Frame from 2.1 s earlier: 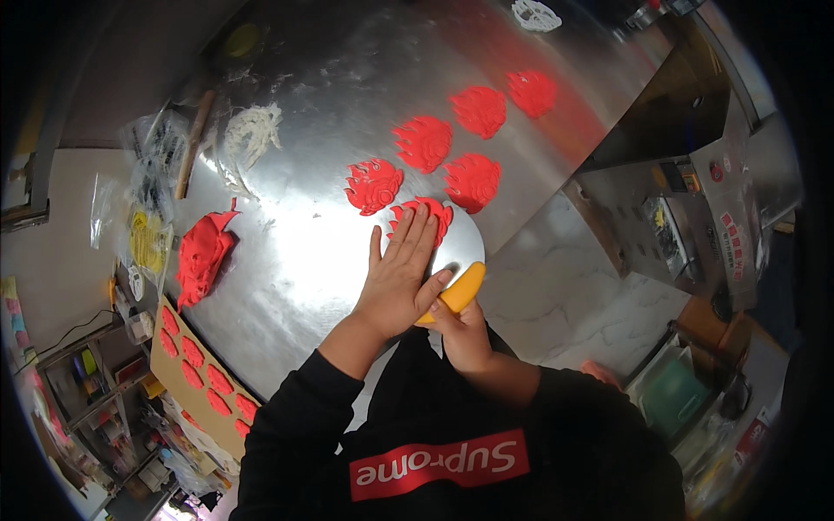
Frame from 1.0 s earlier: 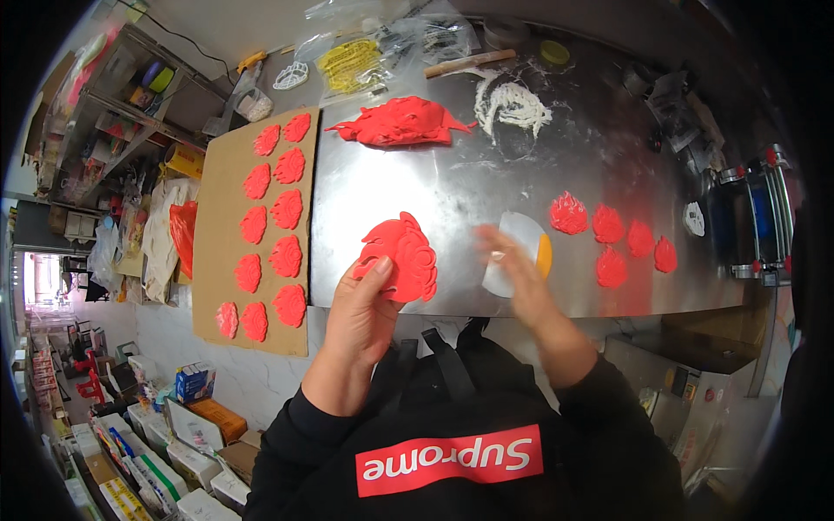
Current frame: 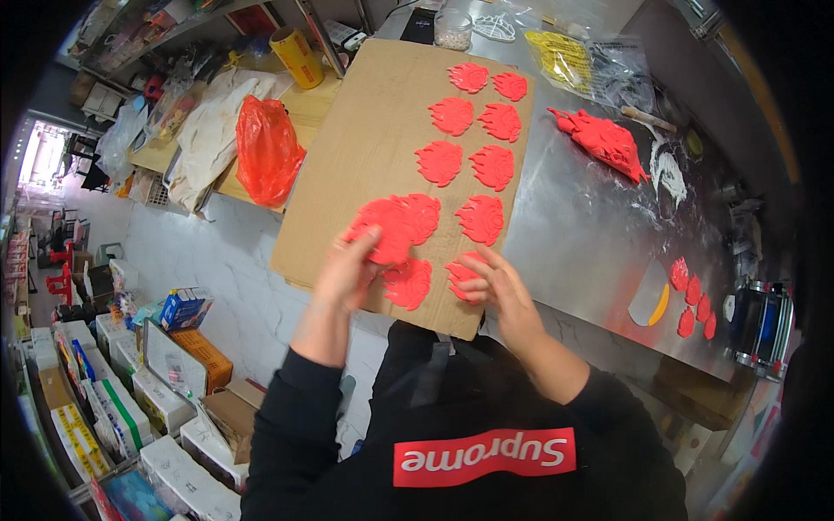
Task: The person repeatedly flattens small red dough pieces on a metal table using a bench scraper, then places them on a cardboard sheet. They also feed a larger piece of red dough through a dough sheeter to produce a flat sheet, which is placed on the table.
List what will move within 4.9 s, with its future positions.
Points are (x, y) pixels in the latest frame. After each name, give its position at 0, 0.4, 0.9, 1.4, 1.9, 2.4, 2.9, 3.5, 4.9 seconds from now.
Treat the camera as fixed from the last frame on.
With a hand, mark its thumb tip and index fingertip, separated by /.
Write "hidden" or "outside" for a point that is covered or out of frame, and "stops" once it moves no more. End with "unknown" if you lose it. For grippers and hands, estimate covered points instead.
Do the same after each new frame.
bench scraper with yellow handle: (650, 296) (650, 296) (650, 296) (650, 296) (650, 296) (650, 296) (636, 294) (657, 323) (682, 303)
red flame-shaped dough cutout: (383, 231) (365, 214) (370, 216) stops
red flame-shaped dough cutout: (679, 274) (679, 274) (679, 274) (679, 274) (679, 274) (679, 274) (679, 274) (679, 274) (706, 269)
left hand: (382, 228)/(388, 220) (361, 207)/(363, 205) (367, 207)/(370, 208) (389, 208)/(380, 171) (396, 219)/(396, 186) (387, 206)/(386, 172) (516, 239)/(519, 198) (667, 296)/(678, 280) (707, 259)/(702, 259)
right hand: (502, 268)/(480, 251) (518, 293)/(506, 283) (500, 300)/(491, 289) (501, 297)/(491, 286) (506, 303)/(494, 292) (551, 314)/(541, 305) (648, 307)/(658, 307) (654, 333)/(647, 331) (680, 325)/(677, 312)

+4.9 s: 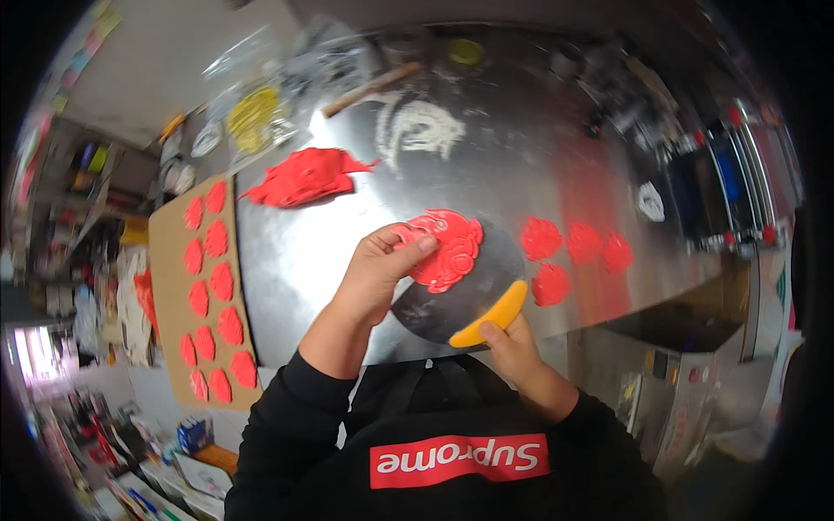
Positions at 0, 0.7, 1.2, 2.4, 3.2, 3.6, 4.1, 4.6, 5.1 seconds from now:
bench scraper with yellow handle: (469, 294) (321, 314) (301, 310) (562, 346) (559, 323) (572, 318) (538, 326) (361, 297) (307, 286)
red flame-shaped dough cutout: (442, 249) (179, 312) (189, 309) hidden hidden hidden (184, 310) stops
red flame-shaped dough cutout: (551, 284) (551, 284) (551, 284) (551, 284) (551, 284) (556, 281) (515, 289) (213, 279) (184, 270)
left hand: (426, 238)/(432, 236) (178, 308)/(181, 307) (189, 305)/(193, 305) (358, 264)/(353, 230) (543, 324)/(554, 286) (559, 323)/(561, 280) (497, 276)/(499, 283) (203, 278)/(212, 273) (178, 267)/(183, 269)
right hand: (483, 323)/(479, 303) (347, 320)/(355, 308) (323, 319)/(334, 309) (568, 360)/(568, 351) (536, 336)/(537, 328) (545, 335)/(549, 324) (549, 338)/(549, 315) (399, 302)/(400, 289) (336, 291)/(344, 283)

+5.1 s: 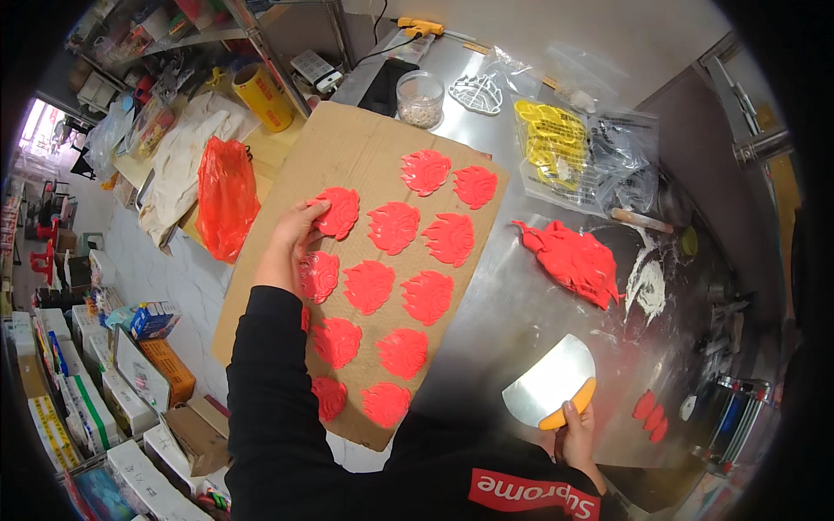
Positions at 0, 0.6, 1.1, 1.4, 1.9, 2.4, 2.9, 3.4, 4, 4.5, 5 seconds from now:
bench scraper with yellow handle: (551, 383) (548, 383) (550, 390) (559, 410) (614, 463) (621, 451) (629, 445) (662, 457) (631, 419) (560, 390) (563, 381)
red flame-shaped dough cutout: (659, 431) (659, 431) (659, 431) (659, 431) (659, 431) (659, 431) (659, 431) (673, 438) (606, 380) (364, 165) (374, 170)
left hand: (325, 200)/(326, 203) (335, 207)/(334, 208) (342, 193)/(325, 168) (342, 193)/(336, 173) (604, 338)/(627, 316) (642, 440)/(657, 425) (638, 442)/(653, 424) (690, 428)/(687, 404) (611, 376)/(602, 362) (355, 152)/(355, 155) (371, 157)/(368, 158)
right hand: (569, 401)/(570, 392) (566, 400)/(568, 394) (566, 409)/(567, 399) (573, 429)/(571, 421) (616, 476)/(612, 470) (622, 461)/(619, 457) (631, 450)/(628, 447) (661, 469)/(663, 461) (644, 434)/(648, 414) (583, 404)/(585, 385) (584, 393)/(588, 377)

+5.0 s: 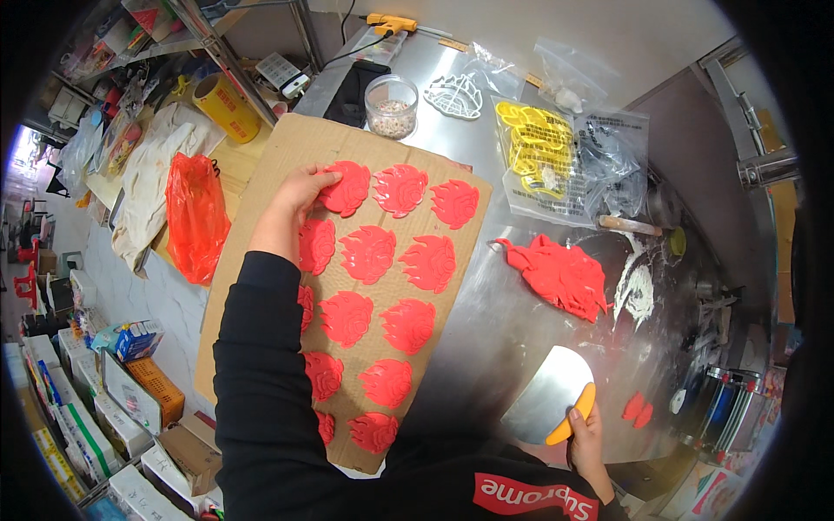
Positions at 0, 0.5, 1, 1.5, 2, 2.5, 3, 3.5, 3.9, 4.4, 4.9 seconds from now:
bench scraper with yellow handle: (551, 397) (555, 399) (591, 431) (616, 446) (625, 440) (643, 440) (660, 453) (630, 436) (553, 420) (544, 398) (543, 391)
red flame-shaped dough cutout: (644, 415) (644, 415) (644, 415) (644, 415) (644, 415) (646, 414) (668, 435) (598, 442) (304, 302) (298, 139) (301, 143)
left hand: (340, 173)/(338, 174) (343, 160)/(328, 139) (396, 160)/(394, 123) (610, 399)/(631, 381) (623, 433)/(638, 412) (631, 437)/(644, 412) (671, 431)/(665, 424) (596, 438)/(588, 420) (286, 293)/(286, 285) (290, 140)/(288, 138) (304, 133)/(284, 115)
right hand: (574, 409)/(577, 391) (576, 412)/(577, 395) (596, 443)/(594, 435) (616, 453)/(612, 448) (613, 445)/(609, 441) (628, 439)/(628, 435) (649, 459)/(651, 447) (630, 432)/(629, 414) (569, 420)/(568, 403) (566, 405)/(568, 390) (565, 399)/(565, 385)

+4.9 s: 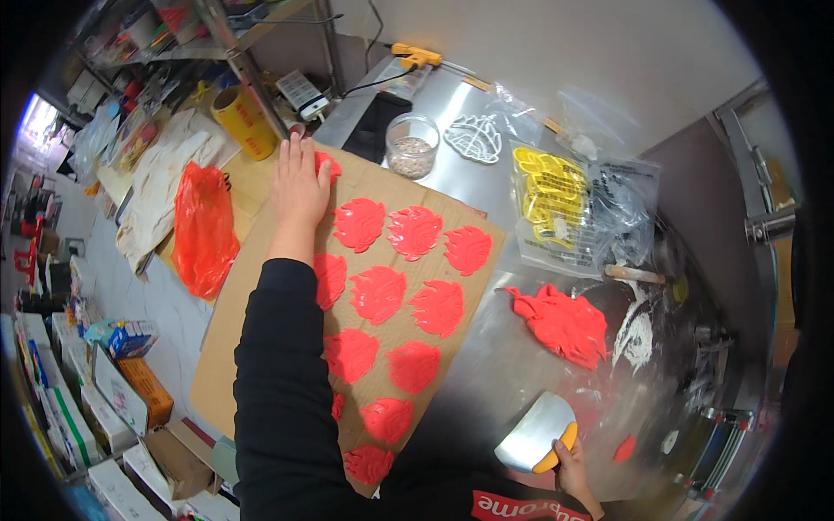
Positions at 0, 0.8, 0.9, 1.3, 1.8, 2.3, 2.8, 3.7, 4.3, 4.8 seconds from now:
bench scraper with yellow handle: (538, 434) (595, 491) (587, 484) (593, 472) (594, 465) (629, 476) (598, 457) (614, 462) stops
red flame-shaped dough cutout: (625, 448) (625, 448) (625, 448) (625, 448) (625, 448) (635, 450) (619, 477) outside outside (366, 494)
left hand: (321, 162)/(303, 140) (548, 368)/(565, 344) (580, 427)/(598, 409) (608, 462)/(626, 442) (606, 463)/(623, 440) (653, 447)/(643, 422) (631, 478)/(626, 464) outside outside (345, 478)/(356, 470)
right hand: (559, 441)/(559, 428) (601, 501)/(599, 497) (592, 494)/(589, 491) (600, 479)/(595, 475) (603, 467)/(597, 463) (632, 484)/(632, 474) (608, 460)/(607, 452) outside outside (407, 479)/(400, 458)

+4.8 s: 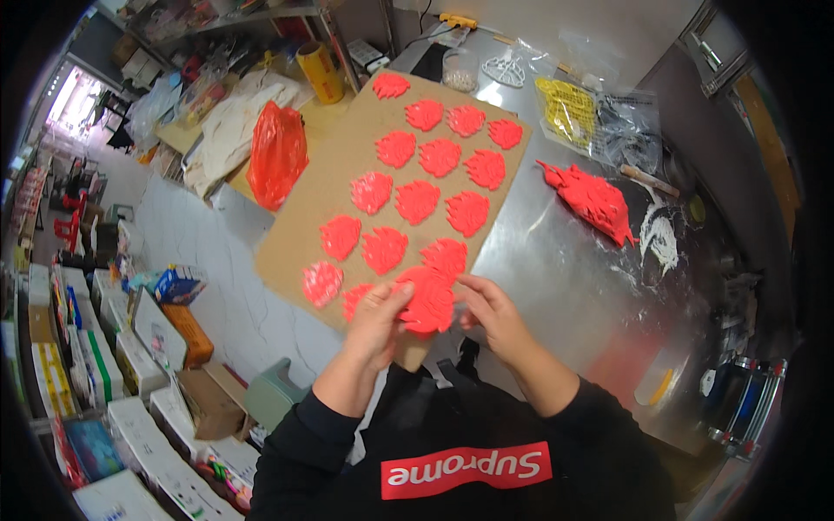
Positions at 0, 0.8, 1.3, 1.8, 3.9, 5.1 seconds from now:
red flame-shaped dough cutout: (426, 298) (370, 115) stops
large lump of red dough: (590, 201) (590, 201) (590, 201) (590, 201) (572, 305) (561, 301)
left hand: (408, 284)/(418, 282) (360, 117)/(363, 115) (364, 119)/(344, 101) (403, 170)/(400, 128) (596, 314)/(576, 285) (541, 319)/(529, 286)
right hand: (465, 296)/(457, 284) (496, 316)/(495, 310) (497, 327)/(496, 319) (500, 331)/(488, 324) (611, 295)/(593, 283) (563, 260)/(569, 264)

